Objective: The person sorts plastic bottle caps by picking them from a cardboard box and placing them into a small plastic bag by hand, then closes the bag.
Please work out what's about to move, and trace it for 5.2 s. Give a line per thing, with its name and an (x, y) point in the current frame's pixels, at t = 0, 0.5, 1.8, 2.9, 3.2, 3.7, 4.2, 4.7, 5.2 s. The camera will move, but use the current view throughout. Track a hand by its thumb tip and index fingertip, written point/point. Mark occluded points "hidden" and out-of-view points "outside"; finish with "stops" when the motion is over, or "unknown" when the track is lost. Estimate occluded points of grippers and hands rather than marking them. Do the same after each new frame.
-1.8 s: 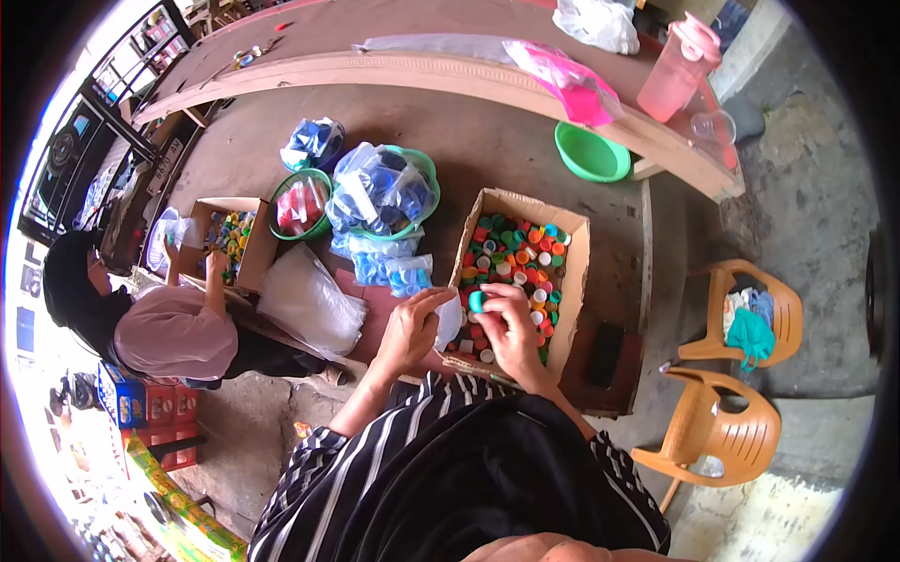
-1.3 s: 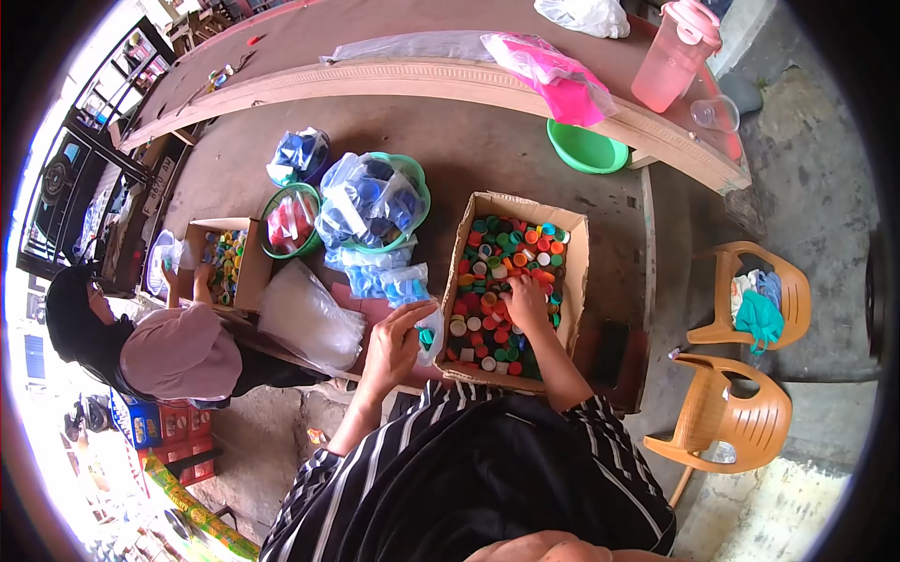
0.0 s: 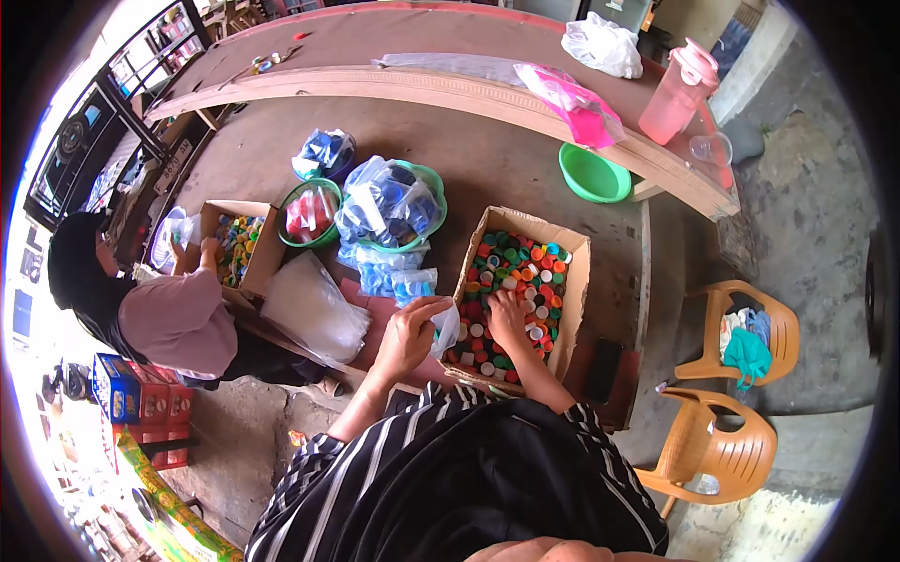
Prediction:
small clear plastic bag: (444, 330) (434, 348) (428, 341) (451, 350) (440, 348) (427, 338) (424, 330) (414, 328) (414, 303)
teal bottle cap: hidden hidden hidden hidden hidden (524, 266) (502, 286) hidden hidden
left hand: (427, 323)/(448, 305) (417, 345)/(440, 323) (478, 352)/(479, 332) (464, 361)/(460, 335) (432, 351)/(429, 340) (410, 334)/(422, 323) (405, 325)/(429, 309) (405, 322)/(427, 304) (388, 308)/(414, 289)
right hand: (490, 312)/(489, 301) (487, 310)/(493, 295) (505, 326)/(490, 319) (515, 295)/(514, 284) (522, 261)/(511, 246) (523, 272)/(524, 255) (500, 290)/(506, 279) (426, 327)/(427, 315) (520, 265)/(527, 262)

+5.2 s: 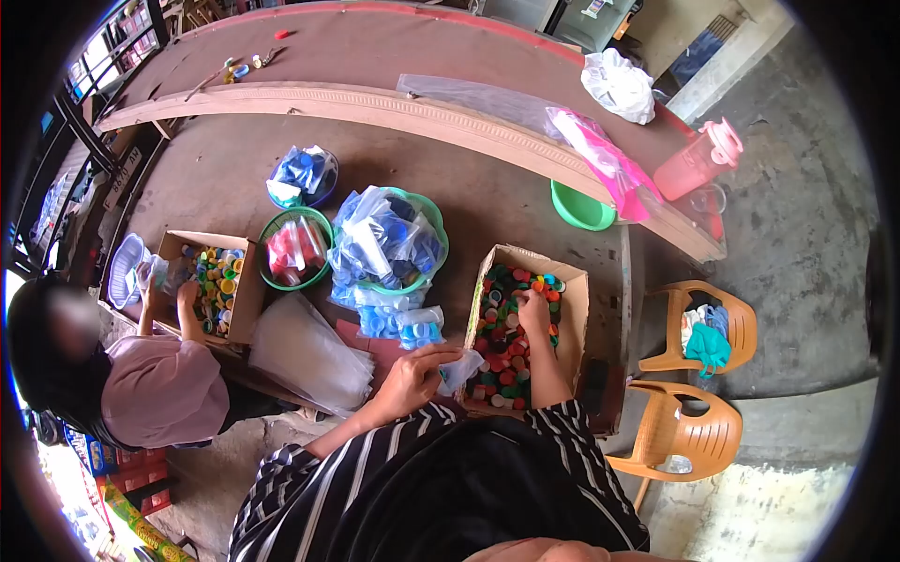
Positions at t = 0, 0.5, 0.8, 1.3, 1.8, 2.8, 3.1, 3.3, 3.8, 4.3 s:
small clear plastic bag: (458, 370) (468, 343) (466, 360) (456, 358) (467, 364) (464, 369) (467, 371) (468, 372) (481, 375) (474, 384)
teal bottle cap: hidden (516, 297) (467, 345) hidden hidden hidden hidden hidden hidden hidden
bright green bottle cap: hidden hidden hidden hidden hidden hidden hidden hidden (511, 370) (480, 368)
left hand: (430, 376)/(458, 357) (447, 345)/(471, 325) (452, 349)/(476, 328) (433, 361)/(457, 337) (445, 364)/(468, 340) (452, 363)/(464, 346) (458, 363)/(467, 344) (458, 366)/(468, 344) (471, 372)/(483, 349) (469, 365)/(486, 341)
right hand: (520, 298)/(526, 294) (516, 303)/(526, 298) (481, 349)/(480, 335) (522, 290)/(521, 280) (505, 341)/(513, 333) (487, 374)/(491, 353) (527, 390)/(536, 385) (526, 388)/(537, 380) (520, 374)/(522, 363) (493, 364)/(493, 350)

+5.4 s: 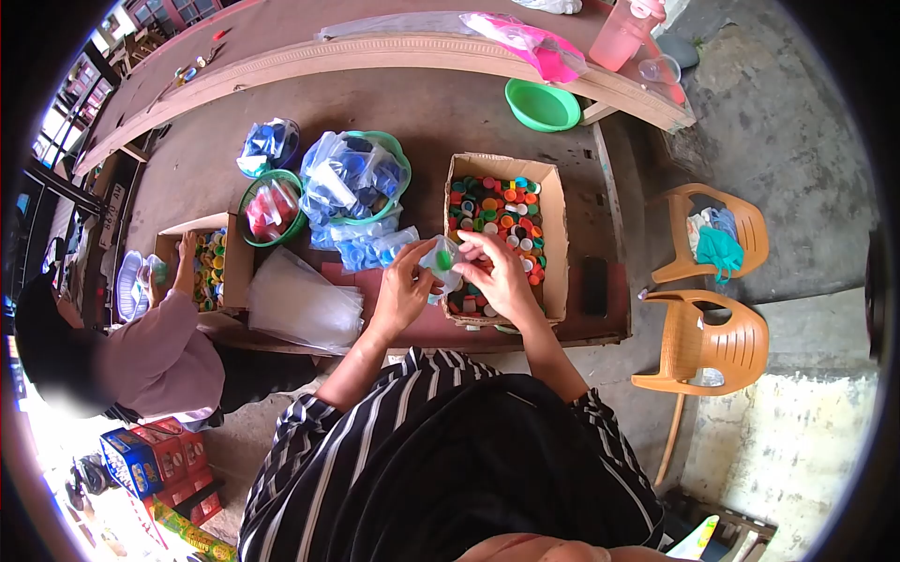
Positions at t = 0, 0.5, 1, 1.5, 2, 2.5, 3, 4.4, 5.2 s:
small clear plastic bag: (442, 267) (434, 263) (440, 266) (441, 268) (438, 264) (439, 267) (429, 262) (400, 310) (398, 309)
left hand: (427, 271)/(436, 243) (421, 256)/(423, 233) (429, 261)/(428, 237) (431, 265)/(428, 238) (430, 258)/(424, 234) (428, 264)/(424, 240) (421, 256)/(413, 230) (377, 336)/(374, 328) (372, 318)/(370, 312)
right hand: (459, 264)/(462, 241) (494, 300)/(507, 294) (489, 282)/(500, 275) (492, 240)/(497, 230) (527, 301)/(528, 298) (505, 255)/(503, 251) (462, 242)/(460, 224) (407, 333)/(406, 336) (412, 335)/(418, 330)

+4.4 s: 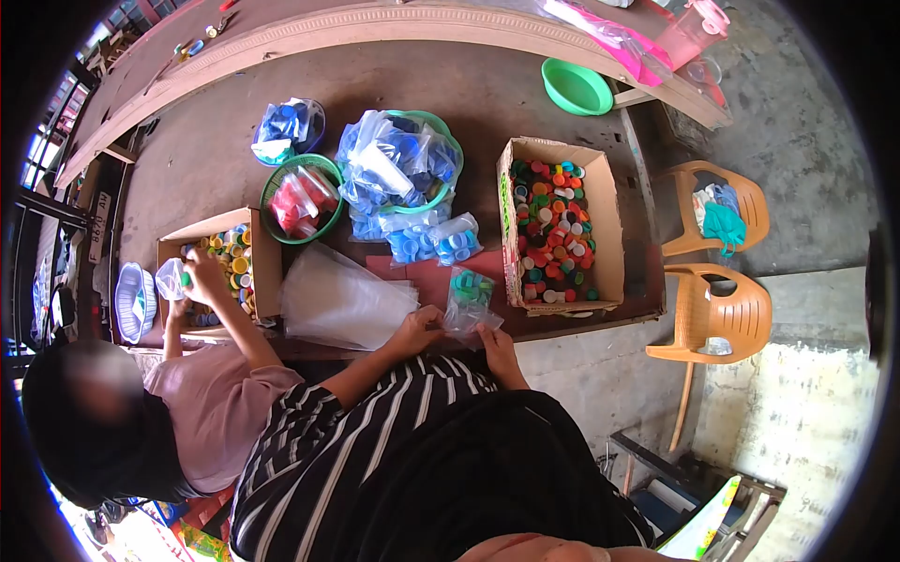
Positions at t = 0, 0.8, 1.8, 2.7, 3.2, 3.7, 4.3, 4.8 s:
small clear plastic bag: (468, 303) (475, 304) (462, 312) (460, 313) (458, 309) (457, 303) (458, 287) (456, 282)
left hand: (446, 333)/(441, 325) (450, 316)/(445, 310) (439, 342)/(432, 343) (444, 340)/(437, 333) (444, 319)/(432, 312) (446, 319)/(441, 314) (449, 268)/(442, 263) (448, 290)/(442, 265)
right hand: (479, 327)/(473, 330) (490, 330)/(494, 323) (460, 364)/(454, 333) (470, 340)/(473, 338) (476, 319)/(491, 313) (468, 317)/(478, 311) (471, 274)/(479, 273) (459, 288)/(472, 275)

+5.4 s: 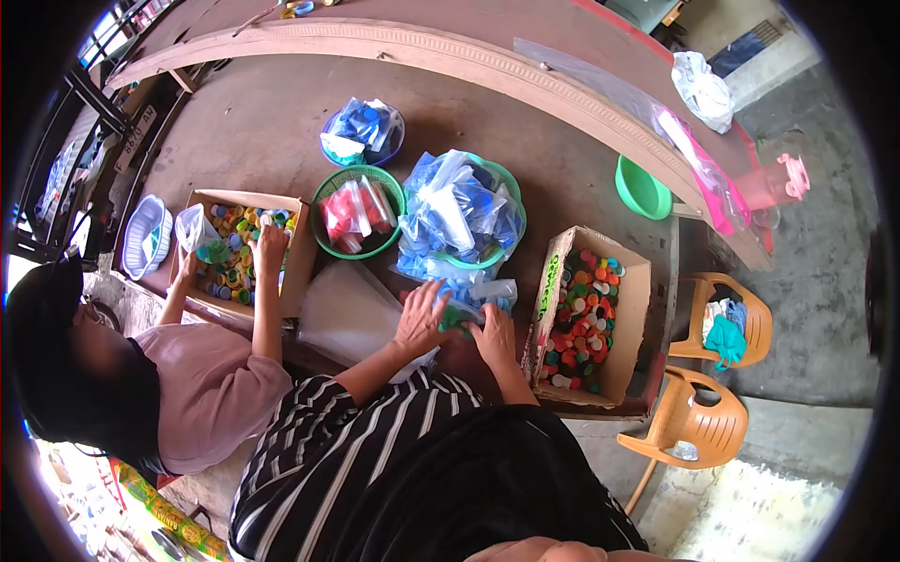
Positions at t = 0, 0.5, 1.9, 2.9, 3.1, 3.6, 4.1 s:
small clear plastic bag: hidden hidden (427, 359) (484, 394) (509, 384) (532, 367) (539, 353)
left hand: (456, 333)/(452, 291) (462, 338)/(476, 298) (440, 364)/(441, 338) (497, 390)/(490, 382) (502, 379)/(497, 373) (526, 359)/(541, 350) (530, 345)/(542, 337)
right hand: (466, 324)/(481, 311) (466, 319)/(483, 305) (456, 384)/(459, 373) (500, 395)/(507, 391) (535, 378)/(543, 375) (573, 312)/(579, 304) (585, 296)/(589, 286)

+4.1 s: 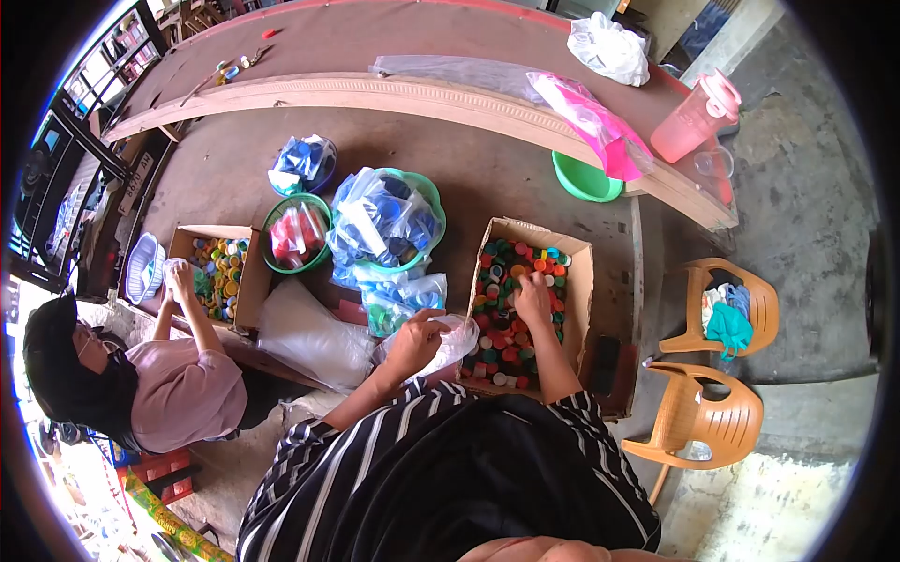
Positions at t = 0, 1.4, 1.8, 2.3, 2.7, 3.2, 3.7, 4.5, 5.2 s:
small clear plastic bag: (446, 344) (450, 348) (443, 349) (453, 343) (453, 340) (458, 328) (456, 327) (456, 344) (465, 356)
left hand: (435, 336)/(448, 328) (435, 348)/(454, 330) (431, 346)/(447, 324) (436, 337)/(453, 318) (436, 335)/(451, 316) (443, 322)/(458, 306) (440, 325)/(454, 310) (440, 341)/(455, 323) (446, 359)/(459, 341)
right hand: (519, 289)/(522, 278) (513, 288)/(515, 279) (512, 294)/(519, 275) (493, 312)/(500, 295) (529, 291)/(527, 278) (501, 298)/(499, 285) (510, 296)/(515, 285) (504, 308)/(506, 297) (519, 338)/(524, 323)

